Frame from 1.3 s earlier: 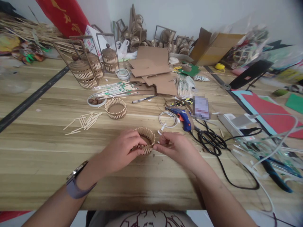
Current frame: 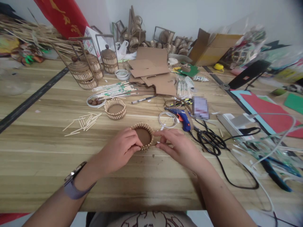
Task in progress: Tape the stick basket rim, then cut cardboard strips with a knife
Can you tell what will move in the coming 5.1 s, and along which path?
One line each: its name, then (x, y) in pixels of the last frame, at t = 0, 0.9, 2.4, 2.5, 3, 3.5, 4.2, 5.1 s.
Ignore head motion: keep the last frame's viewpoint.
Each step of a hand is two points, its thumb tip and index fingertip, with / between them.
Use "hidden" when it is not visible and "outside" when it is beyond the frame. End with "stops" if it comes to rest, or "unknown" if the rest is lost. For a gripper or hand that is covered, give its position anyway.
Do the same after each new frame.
round stick basket: (142, 136) (142, 134) (143, 133) (143, 133) (145, 133) (144, 133) (145, 134) (148, 131)
brown tape strip: (153, 144) (153, 143) (146, 143) stops
left hand: (138, 145)/(141, 149) (138, 142)/(136, 145) (134, 141)/(134, 143) (135, 139)/(134, 142) (135, 140)/(134, 144) (138, 141)/(135, 146) (141, 143)/(137, 147) (141, 141)/(136, 146)
right hand: (157, 144)/(153, 135) (156, 143)/(153, 137) (151, 143)/(149, 140) (151, 143)/(149, 139) (151, 146)/(152, 147) (153, 144)/(153, 147) (154, 148)/(150, 153) (154, 150)/(148, 149)

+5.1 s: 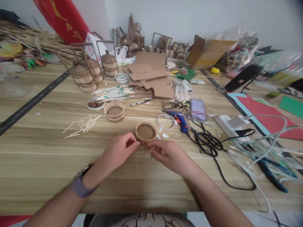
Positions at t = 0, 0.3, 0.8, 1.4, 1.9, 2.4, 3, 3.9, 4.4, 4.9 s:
brown tape strip: (144, 144) (145, 143) (146, 143) (148, 143) (151, 141) (151, 141) (149, 143) (151, 142) stops
left hand: (139, 142)/(135, 148) (137, 139)/(135, 143) (136, 139)/(136, 138) (135, 138)/(141, 135) (136, 139)/(138, 140) (134, 140)/(138, 142) (133, 139)/(137, 140) (136, 139)/(139, 141) (135, 140)/(139, 143) (134, 140)/(138, 140)
right hand: (152, 151)/(146, 151) (151, 148)/(149, 151) (152, 146)/(153, 152) (153, 145)/(154, 149) (155, 141)/(157, 143) (155, 140)/(150, 136) (152, 144)/(149, 139) (154, 143)/(151, 138) (154, 140)/(152, 141) (153, 141)/(153, 144)

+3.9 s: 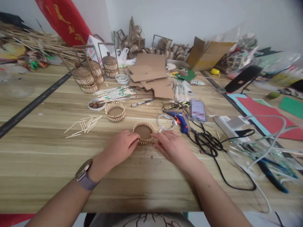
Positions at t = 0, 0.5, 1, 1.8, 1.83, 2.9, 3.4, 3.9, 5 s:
brown tape strip: (151, 142) (152, 142) (152, 144) (149, 146) (149, 146) (152, 145) (150, 147) (148, 148) (175, 180)
left hand: (136, 139)/(139, 141) (136, 140)/(140, 143) (135, 140)/(139, 140) (143, 147)/(143, 150) (143, 147)/(143, 150) (144, 147)/(141, 151) (143, 148)/(143, 150) (142, 147)/(145, 145) (141, 148)/(142, 151)
right hand: (155, 143)/(151, 138) (155, 141)/(153, 141) (154, 141)/(153, 144) (152, 145)/(155, 145) (152, 146)/(155, 145) (155, 141)/(155, 142) (154, 143)/(153, 145) (151, 145)/(150, 147) (159, 148)/(155, 141)

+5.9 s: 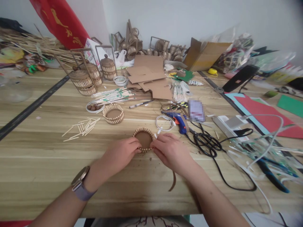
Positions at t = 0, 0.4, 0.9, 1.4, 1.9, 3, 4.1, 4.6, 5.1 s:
brown tape strip: (174, 180) (170, 186) (178, 168) (154, 144) (152, 145) (145, 150) (152, 146) (149, 147) (147, 146)
left hand: (137, 148)/(141, 149) (140, 151)/(145, 153) (138, 147)/(140, 152) (137, 148)/(140, 152) (136, 149)/(139, 154) (135, 145)/(140, 149) (138, 149)/(138, 153) (133, 148)/(137, 148) (144, 149)/(147, 142)
right hand: (153, 147)/(152, 150) (149, 150)/(150, 152) (159, 149)/(162, 149) (159, 141)/(159, 143) (158, 141)/(149, 137) (149, 146)/(147, 148) (158, 143)/(157, 144) (154, 142)/(149, 143) (151, 144)/(148, 146)

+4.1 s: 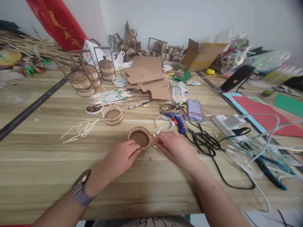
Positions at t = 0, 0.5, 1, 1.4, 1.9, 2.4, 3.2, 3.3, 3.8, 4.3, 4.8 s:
brown tape strip: (151, 146) (149, 147) (146, 147) (149, 147) (147, 149) (147, 147) (148, 147) (147, 148) (145, 149) stops
left hand: (138, 149)/(138, 153) (132, 148)/(137, 148) (143, 149)/(147, 143) (143, 149)/(143, 153) (140, 148)/(141, 151) (141, 148)/(140, 153) (139, 149)/(140, 153) (138, 149)/(141, 151) (139, 150)/(141, 152) (140, 149)/(143, 150) (139, 149)/(141, 152)
right hand: (157, 143)/(156, 145) (153, 143)/(149, 144) (151, 144)/(148, 147) (153, 146)/(153, 147) (152, 150)/(153, 150) (151, 145)/(151, 147) (151, 144)/(150, 140) (151, 144)/(147, 140) (151, 144)/(147, 146) stops

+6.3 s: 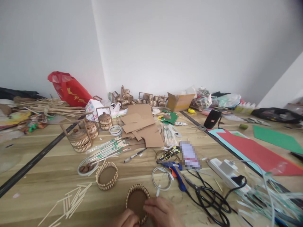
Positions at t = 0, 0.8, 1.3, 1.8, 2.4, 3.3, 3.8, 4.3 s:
round stick basket: (138, 202) (126, 181) (120, 170) stops
round stick basket: (107, 175) (107, 175) (102, 168) (99, 166) stops
stack of cardboard sheets: (141, 125) (141, 125) (141, 125) (141, 125) (141, 125) (140, 118) stops
thin dark brown strips: hidden hidden hidden hidden (135, 143) (135, 143) (143, 137) (141, 136)

